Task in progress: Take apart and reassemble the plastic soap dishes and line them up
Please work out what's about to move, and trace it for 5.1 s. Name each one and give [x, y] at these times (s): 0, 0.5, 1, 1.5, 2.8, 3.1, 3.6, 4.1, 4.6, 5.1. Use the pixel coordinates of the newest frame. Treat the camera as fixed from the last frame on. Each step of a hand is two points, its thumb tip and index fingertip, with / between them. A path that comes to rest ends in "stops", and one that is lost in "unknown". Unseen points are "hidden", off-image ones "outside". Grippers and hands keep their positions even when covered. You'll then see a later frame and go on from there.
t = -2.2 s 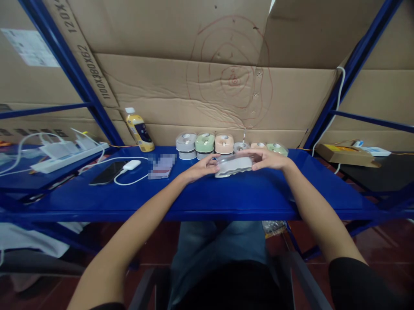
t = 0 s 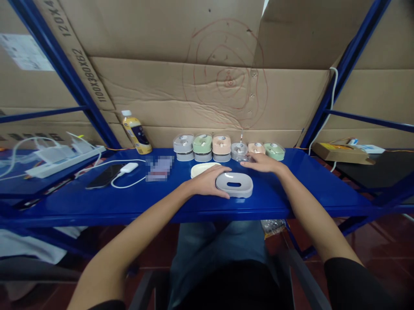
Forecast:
grey soap dish tray: [234, 183] [230, 188] [230, 185] [234, 182] [232, 174] [251, 147] [274, 144] stops
clear soap dish lid: [242, 158] [230, 179] [230, 177] [235, 174] [233, 169] [252, 143] [274, 139] stops
white soap dish base: [202, 170] [211, 169] [210, 170] [211, 171] hidden hidden hidden hidden hidden hidden
grey soap dish tray: [239, 152] [239, 152] [239, 152] [239, 152] [239, 152] [239, 152] [239, 152] [239, 152] [242, 168] [233, 178]
clear soap dish lid: [239, 146] [239, 146] [239, 146] [239, 146] [239, 146] [239, 146] [239, 146] [239, 146] [242, 161] [230, 171]
left hand: [229, 199]/[234, 171] [211, 175]/[208, 163] [208, 183]/[206, 166] [210, 183]/[210, 162] [221, 176]/[221, 159] [215, 167]/[214, 153] [217, 170]/[215, 156] [217, 171]/[216, 157] [218, 171]/[216, 158] [222, 188]/[223, 158]
right hand: [239, 164]/[242, 157] [228, 193]/[226, 170] [228, 193]/[225, 170] [236, 190]/[226, 166] [233, 186]/[232, 162] [252, 156]/[255, 136] [268, 149]/[283, 138] [253, 146]/[260, 134] [233, 158]/[237, 152] [227, 181]/[223, 152]

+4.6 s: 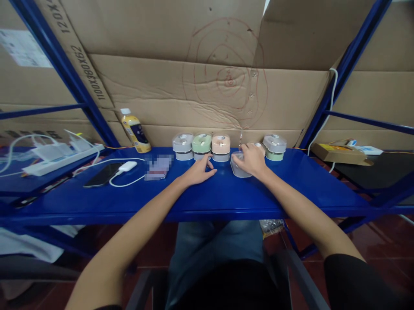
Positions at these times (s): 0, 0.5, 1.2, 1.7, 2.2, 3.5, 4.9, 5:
grey soap dish tray: [241, 168] [231, 178] [228, 177] [216, 168] [214, 165] [237, 183] [233, 178] [233, 178]
clear soap dish lid: [241, 161] [229, 171] [242, 152] [242, 154] [243, 152] [244, 163] [233, 170] [233, 170]
white soap dish base: hidden [235, 186] [230, 187] [218, 177] [215, 174] [238, 188] stops
left hand: [217, 171]/[216, 157] [221, 188]/[222, 158] [222, 188]/[226, 166] [210, 179]/[214, 168] [208, 174]/[212, 162] [228, 199]/[233, 168] [227, 192]/[226, 162] [229, 192]/[227, 162]
right hand: [232, 157]/[237, 152] [226, 180]/[222, 152] [235, 163]/[236, 145] [236, 163]/[239, 150] [237, 161]/[240, 148] [242, 175]/[238, 159] [232, 185]/[226, 159] [231, 186]/[225, 161]

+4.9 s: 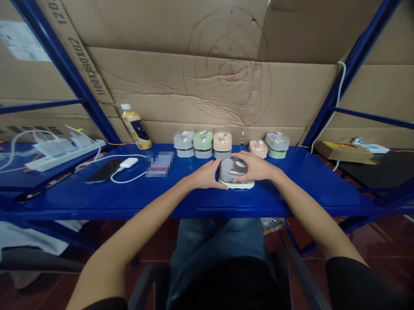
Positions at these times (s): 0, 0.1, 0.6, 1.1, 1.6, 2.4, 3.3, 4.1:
grey soap dish tray: [235, 176] [235, 176] [237, 175] [242, 158] [239, 150] hidden [240, 149] [240, 149]
clear soap dish lid: [235, 167] [235, 167] [237, 169] [242, 153] [239, 145] hidden [240, 144] [240, 144]
peach soap dish tray: [223, 144] [223, 144] [223, 144] [223, 144] [223, 144] [232, 152] [230, 175] [212, 157]
clear soap dish lid: [223, 138] [223, 138] [223, 138] [223, 138] [223, 138] [233, 146] [228, 166] [245, 157]
white soap dish base: hidden hidden hidden hidden hidden [229, 159] [228, 180] [228, 180]
left hand: [228, 190]/[228, 160] [230, 190]/[229, 159] [225, 180]/[225, 159] [223, 176]/[224, 166] [223, 176]/[223, 169] [217, 151]/[212, 144] [227, 185]/[227, 153] [208, 161]/[204, 167]
right hand: [234, 182]/[228, 156] [233, 184]/[227, 158] [242, 189]/[232, 162] [240, 164]/[246, 152] [235, 154]/[239, 140] [243, 162]/[235, 142] [228, 180]/[223, 156] [245, 165]/[246, 155]

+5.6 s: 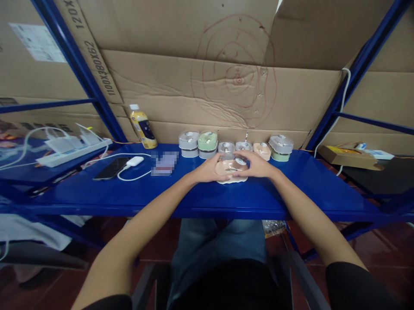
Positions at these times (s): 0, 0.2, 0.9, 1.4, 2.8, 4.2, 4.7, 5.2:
peach soap dish tray: [231, 172] [232, 173] [232, 173] [259, 143] [263, 145] stops
clear soap dish lid: [234, 164] [232, 166] [232, 167] [260, 138] [263, 140] stops
grey soap dish tray: [226, 150] [226, 150] [226, 150] [226, 150] [229, 175] [217, 155] [240, 180] [238, 182]
clear soap dish lid: [226, 146] [226, 146] [226, 146] [226, 146] [226, 169] [248, 154] [246, 162] [237, 175]
white soap dish base: hidden hidden hidden hidden [234, 185] [214, 166] [214, 166] hidden
left hand: [231, 179]/[228, 156] [233, 182]/[228, 152] [227, 180]/[227, 153] [226, 169]/[223, 151] [223, 187]/[227, 153] [216, 163]/[217, 159] [235, 195]/[235, 163] unknown
right hand: [234, 175]/[230, 155] [231, 180]/[225, 158] [235, 182]/[227, 157] [253, 144]/[267, 135] [223, 183]/[217, 159] [243, 163]/[246, 147] [246, 175]/[238, 154] [238, 191]/[225, 166]

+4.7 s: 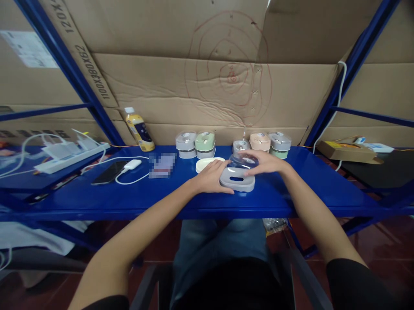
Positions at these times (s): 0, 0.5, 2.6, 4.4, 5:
grey soap dish tray: [237, 179] [235, 182] [233, 172] [224, 151] [224, 151]
clear soap dish lid: [243, 161] [235, 174] [234, 166] [224, 146] [224, 146]
white soap dish base: [208, 164] hidden [231, 180] hidden hidden
green soap dish tray: [205, 144] [205, 144] [205, 144] [229, 174] [228, 173]
clear soap dish lid: [205, 138] [205, 138] [205, 138] [229, 168] [248, 152]
right hand: [244, 174]/[235, 154] [237, 191]/[223, 166] [237, 182]/[234, 160] [226, 190]/[214, 169] [241, 163]/[239, 146]

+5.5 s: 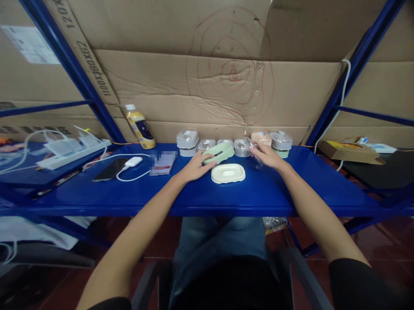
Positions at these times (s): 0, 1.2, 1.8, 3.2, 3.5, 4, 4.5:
green soap dish tray: [218, 153] [228, 174] [227, 174] hidden [240, 142] stops
clear soap dish lid: [256, 152] [228, 167] [227, 168] hidden [240, 135] stops
white soap dish base: [228, 174] [228, 174] [232, 183] hidden hidden hidden hidden
grey soap dish with clear lid: [206, 146] [206, 146] [206, 146] [204, 147] [202, 153] [223, 169] [217, 170]
left hand: [216, 162]/[217, 159] [229, 185]/[223, 153] [226, 186]/[227, 158] [214, 159]/[216, 145] [214, 165]/[213, 156] [226, 185]/[225, 157] [221, 186]/[220, 158]
right hand: [248, 148]/[247, 144] [228, 182]/[221, 159] [223, 182]/[220, 159] unknown

